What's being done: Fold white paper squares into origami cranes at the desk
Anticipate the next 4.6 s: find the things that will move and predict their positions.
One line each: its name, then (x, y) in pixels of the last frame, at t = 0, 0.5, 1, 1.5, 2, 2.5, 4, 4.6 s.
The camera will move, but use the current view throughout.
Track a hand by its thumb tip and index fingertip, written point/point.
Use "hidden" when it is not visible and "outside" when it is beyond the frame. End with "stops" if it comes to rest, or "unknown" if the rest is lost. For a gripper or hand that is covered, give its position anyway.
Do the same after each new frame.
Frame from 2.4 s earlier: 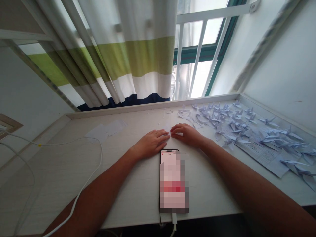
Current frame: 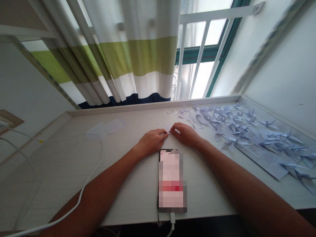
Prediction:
white origami paper square: (168, 132) (169, 133) (169, 134) (170, 134) (167, 136) (167, 135) (166, 131) (174, 117)
left hand: (165, 139)/(170, 136) (165, 138)/(170, 134) (164, 141)/(170, 137) (163, 140)/(171, 137) (164, 136)/(169, 133) (162, 138)/(167, 134) (163, 137)/(168, 132) (162, 137)/(169, 129)
right hand: (172, 130)/(171, 132) (172, 133)/(171, 135) (171, 133)/(172, 136) (171, 135)/(171, 133) (169, 139)/(168, 137) (170, 133)/(169, 136) (169, 133)/(168, 134) (175, 117)/(176, 121)

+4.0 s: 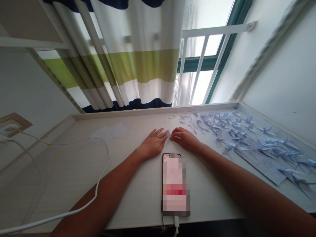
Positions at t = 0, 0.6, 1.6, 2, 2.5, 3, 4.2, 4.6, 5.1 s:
white origami paper square: (168, 136) (176, 122) (168, 136) (170, 137) (172, 139) (174, 144) (186, 146) (182, 150) (182, 154)
left hand: (165, 142)/(170, 137) (164, 142)/(171, 134) (165, 133)/(166, 129) (166, 130)/(172, 130) (172, 135)/(173, 136) (173, 136)/(173, 137) (173, 137)/(171, 140) (175, 142)/(173, 145) (173, 145)/(174, 148)
right hand: (171, 138)/(170, 138) (177, 122)/(177, 126) (173, 139)/(170, 129) (175, 130)/(176, 133) (174, 131)/(175, 133) (171, 134)/(173, 138) (177, 133)/(181, 136) (174, 138)/(177, 142) (176, 143)/(180, 148)

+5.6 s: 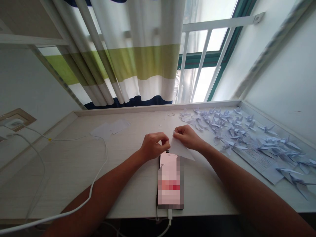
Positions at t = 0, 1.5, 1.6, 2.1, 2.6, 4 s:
white origami paper square: (179, 148) (183, 144) (186, 141) (173, 141) (171, 134) (167, 130)
left hand: (166, 142)/(167, 144) (162, 138)/(161, 140) (160, 134)/(159, 137) (167, 130)/(167, 134) (172, 135)/(169, 137) (164, 129)/(162, 128)
right hand: (174, 134)/(179, 139) (177, 133)/(182, 137) (179, 128)/(185, 133) (171, 131)/(173, 137) (167, 130)/(169, 131) (173, 129)/(171, 128)

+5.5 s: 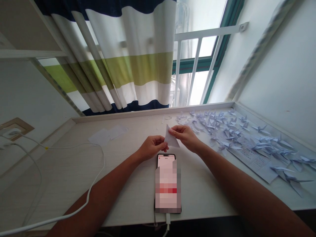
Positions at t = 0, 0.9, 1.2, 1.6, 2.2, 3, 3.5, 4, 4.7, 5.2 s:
white origami paper square: (171, 138) (171, 141) (171, 141) (173, 142) (171, 143) (169, 138) (165, 134) (163, 131) (162, 126) (164, 132)
left hand: (169, 143)/(169, 145) (170, 143)/(168, 149) (170, 144)/(169, 149) (170, 145)/(169, 151) (169, 144)/(168, 151) (167, 137)/(167, 145) (163, 133)/(164, 141) (161, 131)/(161, 138) (160, 126)/(160, 134) (165, 133)/(160, 140)
right hand: (169, 130)/(169, 134) (168, 130)/(167, 133) (168, 131)/(168, 133) (170, 129)/(169, 131) (169, 128)/(167, 131) (168, 131)/(173, 139) (167, 132)/(169, 141) (166, 134)/(171, 143) (172, 127)/(173, 128) (170, 131)/(167, 132)

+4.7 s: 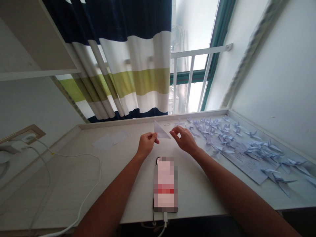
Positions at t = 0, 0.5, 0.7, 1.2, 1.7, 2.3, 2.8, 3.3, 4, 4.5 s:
white origami paper square: (161, 132) (163, 137) (166, 134) (164, 136) (165, 139) (164, 140) (165, 141) (163, 144) stops
left hand: (159, 132)/(159, 139) (164, 137)/(159, 144) (162, 136)/(159, 142) (160, 135)/(160, 133) (158, 134)/(160, 134) (161, 136)/(160, 136) (163, 138)/(163, 137) (163, 140)/(165, 140) (164, 141)/(165, 143) (166, 143)/(165, 142)
right hand: (170, 132)/(171, 134) (168, 136)/(166, 137) (171, 133)/(173, 138) (170, 134)/(169, 133) (171, 133)/(168, 134) (167, 136)/(164, 136) (166, 138)/(164, 140) (166, 141)/(163, 142) (166, 143)/(167, 146) (165, 141)/(163, 142)

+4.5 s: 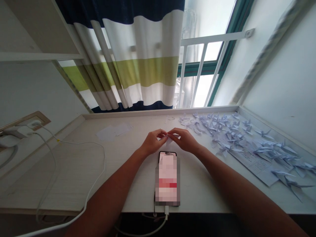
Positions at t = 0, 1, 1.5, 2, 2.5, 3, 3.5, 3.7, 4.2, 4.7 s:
white origami paper square: (168, 140) (168, 136) (169, 137) (167, 133) (166, 136) (167, 131) (168, 135) (168, 135) (167, 133) (170, 136)
left hand: (169, 137)/(168, 136) (168, 135)/(168, 132) (171, 135)/(171, 137) (171, 133)/(169, 135) (168, 131)/(166, 133) (164, 129)/(162, 128) (164, 131)/(164, 132) (166, 132)/(166, 133) (167, 133)/(166, 134) (169, 135)/(169, 136)

